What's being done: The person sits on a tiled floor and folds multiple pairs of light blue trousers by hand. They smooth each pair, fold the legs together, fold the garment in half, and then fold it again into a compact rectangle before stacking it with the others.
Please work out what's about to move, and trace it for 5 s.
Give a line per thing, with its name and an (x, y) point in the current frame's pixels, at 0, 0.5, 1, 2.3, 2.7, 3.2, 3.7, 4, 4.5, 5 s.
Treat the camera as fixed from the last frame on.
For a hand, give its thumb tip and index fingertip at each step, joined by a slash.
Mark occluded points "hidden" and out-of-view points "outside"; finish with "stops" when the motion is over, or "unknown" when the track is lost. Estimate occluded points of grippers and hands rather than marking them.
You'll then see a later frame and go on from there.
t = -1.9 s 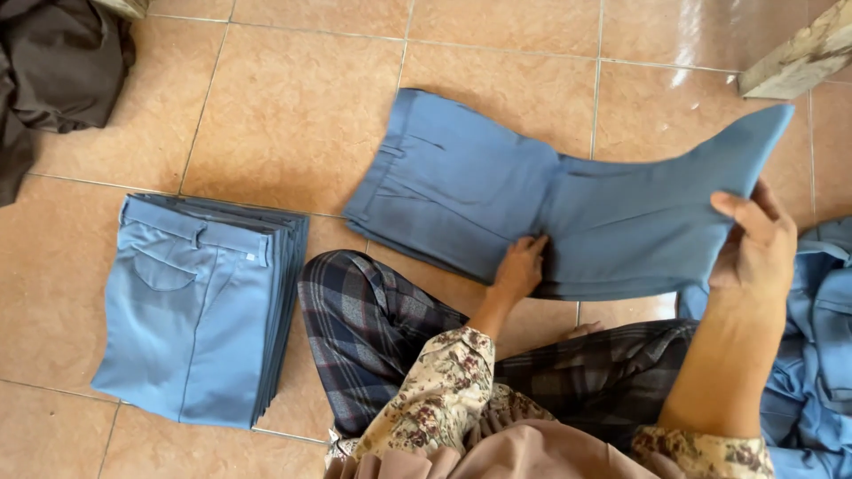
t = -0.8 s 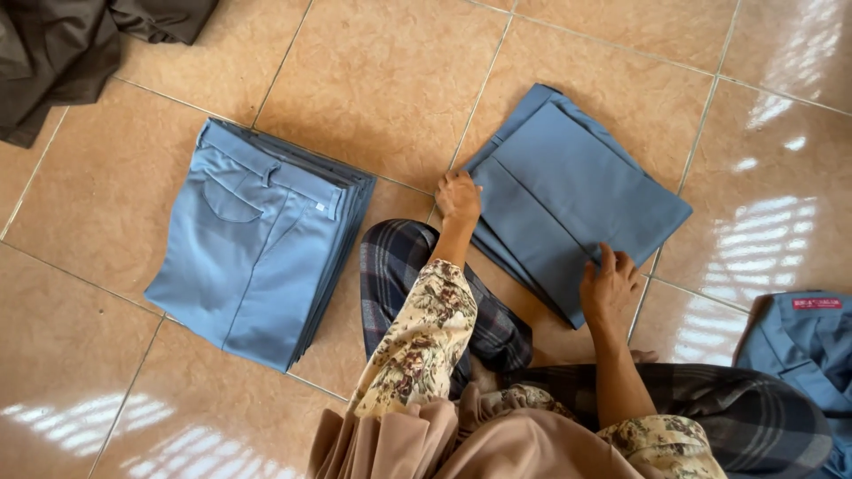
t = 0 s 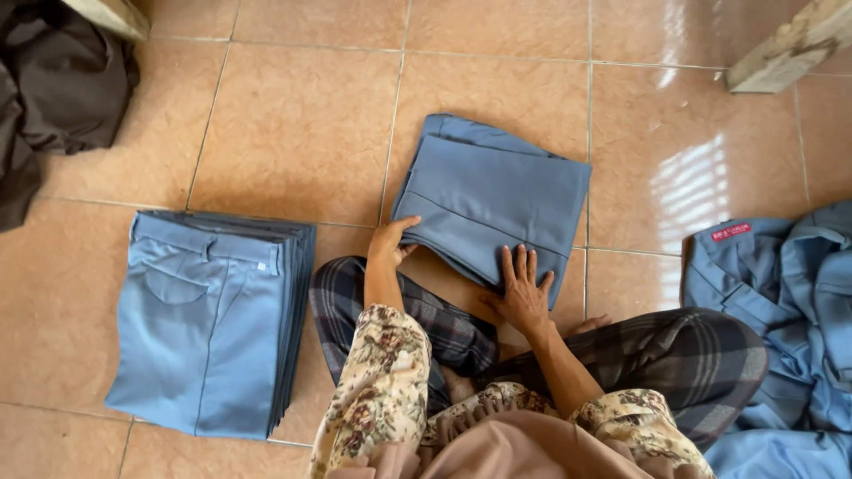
light blue trousers: (493, 206) (396, 201) (472, 195) (484, 200) (179, 265) (211, 315) (200, 322) stops
left hand: (422, 218)/(397, 226) (394, 193)/(389, 179) (508, 247)/(500, 274) (409, 267)/(404, 250) (194, 392)/(155, 371) (234, 414)/(194, 418) (188, 358)/(128, 372) (222, 289)/(173, 288) (324, 208)/(282, 191) (500, 185)/(471, 155)
right hand: (484, 300)/(505, 250) (466, 271)/(470, 283) (514, 261)/(527, 256) (567, 118)/(562, 125) (248, 170)/(278, 138) (269, 270)/(295, 226) (252, 272)/(221, 239) (254, 278)/(221, 245) (358, 203)/(347, 164) (520, 186)/(537, 147)

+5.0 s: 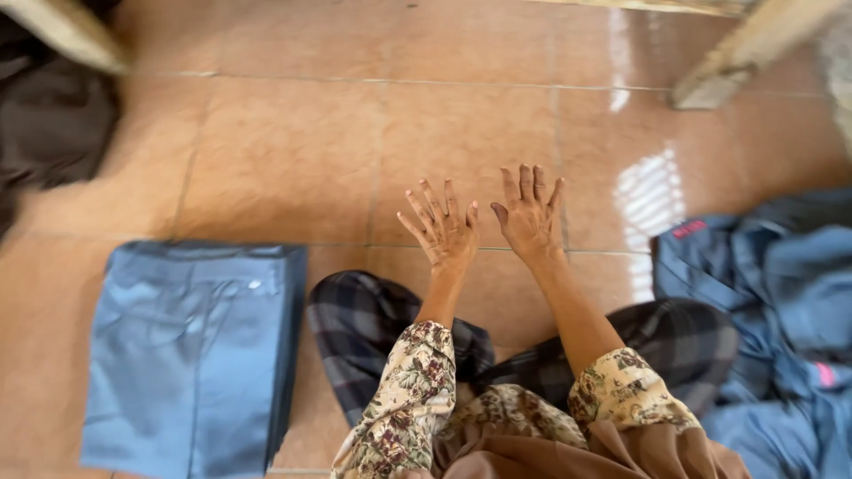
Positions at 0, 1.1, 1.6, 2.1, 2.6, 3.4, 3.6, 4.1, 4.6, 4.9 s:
left hand: (474, 204)/(446, 179) (768, 362)/(762, 332) (743, 332)/(730, 301) (801, 390)/(833, 379) (786, 376)/(776, 335) (750, 380)/(766, 374) (757, 357)/(775, 339) (736, 358)/(747, 334) (810, 275)/(786, 264) (676, 212)/(661, 222)
right hand: (492, 205)/(504, 169) outside outside outside outside (840, 418)/outside (823, 407)/(833, 404) (722, 412)/(780, 392) outside outside

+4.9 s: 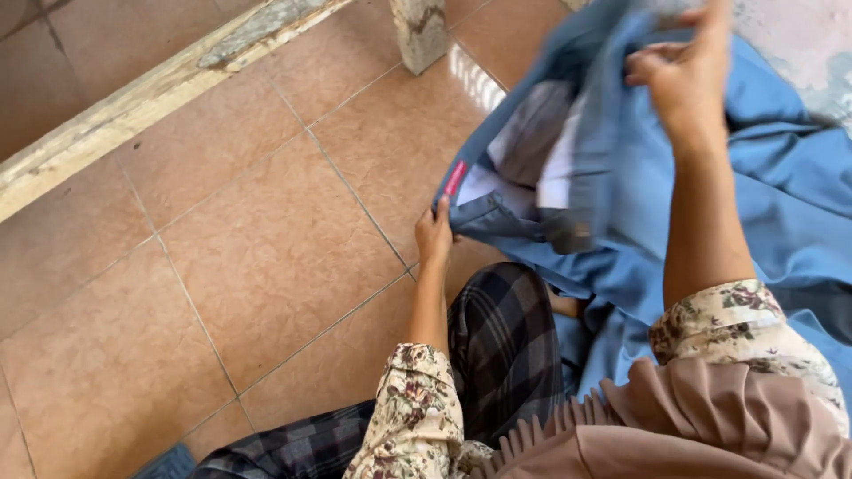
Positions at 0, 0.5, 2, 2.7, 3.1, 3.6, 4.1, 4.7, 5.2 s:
light blue trousers: (652, 186) (644, 227) (585, 227) (375, 288) (359, 297) (307, 304) (203, 297) (287, 318) (278, 327)
left hand: (442, 200)/(446, 208) (461, 259)/(449, 246) (389, 213)/(347, 200) (151, 406)/(108, 436) (248, 373)/(295, 392) (140, 386)/(161, 396) outside/(11, 415) (148, 427)/(110, 460) (286, 387)/(288, 375)
right hand: (642, 63)/(688, 4) (508, 247)/(513, 225) (518, 280)/(509, 256) (352, 351)/(350, 344) (329, 359)/(334, 358) (393, 334)/(395, 331) (356, 220)/(329, 206) (427, 262)/(420, 250) (416, 292)/(430, 285)

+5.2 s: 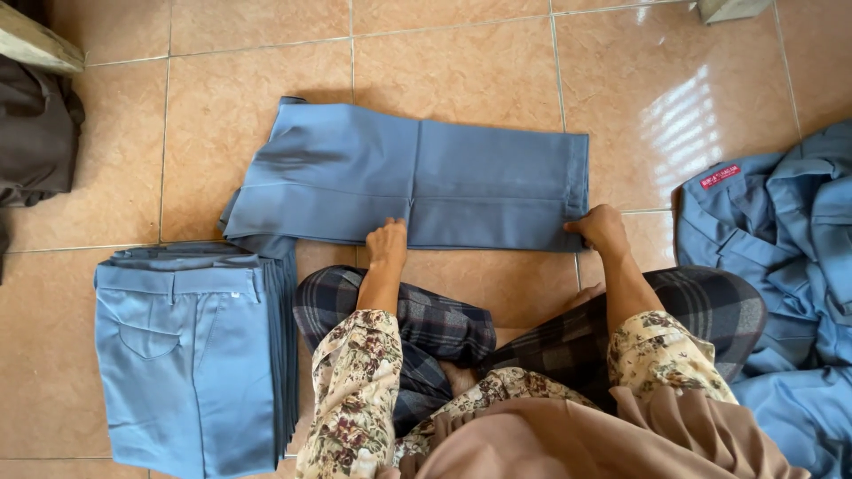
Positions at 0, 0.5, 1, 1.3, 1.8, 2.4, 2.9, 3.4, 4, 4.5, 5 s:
light blue trousers: (415, 184) (421, 180) (422, 184) (414, 180) (540, 199) (441, 206) (429, 201) (486, 193) (459, 180) (443, 189) (440, 190)
left hand: (396, 239)/(401, 230) (409, 243)/(405, 230) (413, 239)/(404, 216) (419, 220)/(410, 197) (593, 235)/(588, 211) (424, 209)/(422, 212) (423, 223)/(417, 201) (486, 228)/(488, 201) (531, 278)/(524, 273) (392, 216)/(392, 215) (359, 223)/(359, 226)
right hand: (567, 227)/(581, 230) (583, 210)/(597, 207) (562, 213)/(590, 208) (575, 176)/(583, 167) (782, 159)/(802, 111) (504, 210)/(512, 170) (575, 223)/(591, 213) (605, 177)/(615, 138) (441, 188)/(450, 162) (466, 234)/(472, 200) (456, 287)/(472, 235)

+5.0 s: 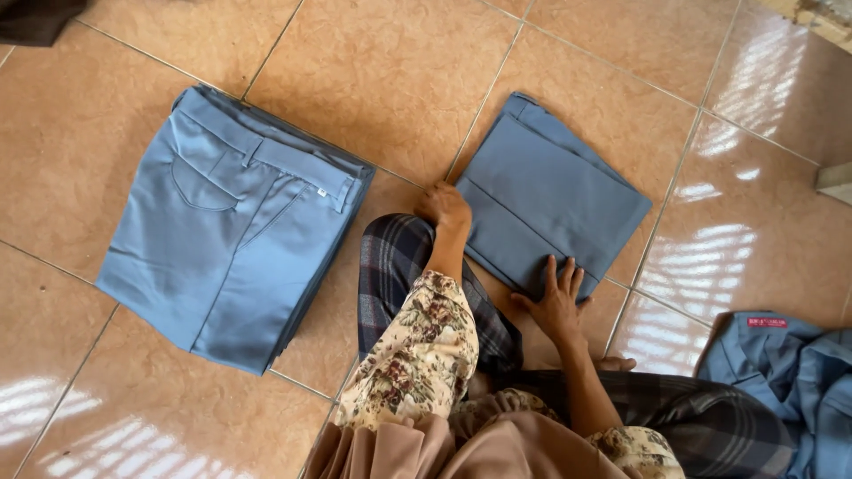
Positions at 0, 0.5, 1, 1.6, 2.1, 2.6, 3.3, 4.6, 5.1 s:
light blue trousers: (549, 202) (560, 208) (495, 172) (561, 204) (548, 223) (527, 176) (220, 238) (275, 223) (275, 223)
left hand: (448, 189)/(445, 192) (493, 204)/(466, 198) (528, 163)/(516, 138) (551, 268)/(518, 281) (546, 269)/(519, 251) (463, 205)/(450, 162) (208, 346)/(167, 332) (474, 173)/(452, 147) (692, 269)/(680, 237)
right hand: (515, 297)/(554, 259) (523, 304)/(562, 260) (520, 289)/(522, 269) (561, 271)/(554, 277) (607, 245)/(594, 247) (668, 149)/(670, 147) (326, 211)/(343, 170) (511, 198)/(532, 163) (713, 302)/(754, 287)

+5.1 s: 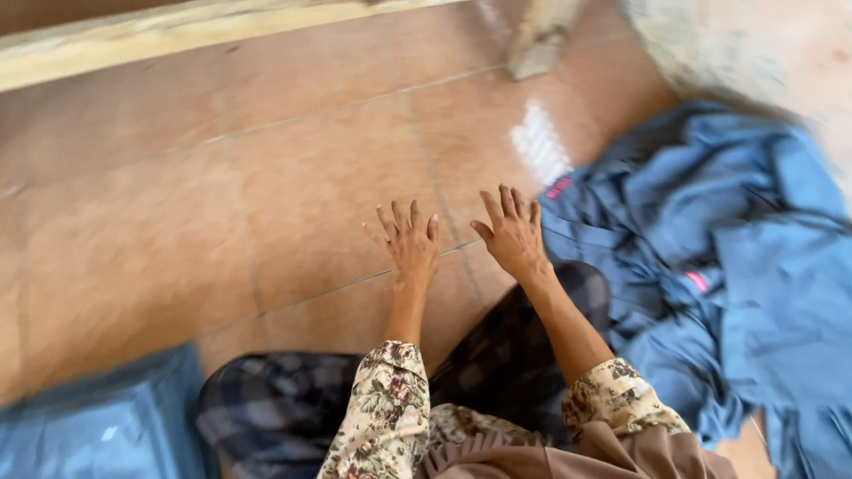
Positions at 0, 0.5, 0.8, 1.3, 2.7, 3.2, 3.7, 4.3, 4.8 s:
light blue trousers: (785, 299) (785, 299) (847, 315) (843, 283) (780, 277) (745, 270) (645, 224) (450, 224) (410, 233)
left hand: (437, 217)/(415, 203) (675, 309)/(666, 284) (672, 285)/(663, 276) (677, 330)/(665, 303) (667, 224)/(646, 228) (588, 219)/(569, 204) (419, 211)/(393, 207) (185, 284)/(160, 287) (344, 280)/(362, 306)
right hand: (472, 224)/(485, 193) (695, 311)/(733, 287) (767, 343)/(777, 309) (830, 292)/(831, 249) (659, 279)/(672, 259) (675, 337)/(680, 292) (559, 216)/(538, 197) (417, 266)/(407, 262) (402, 293)/(401, 284)

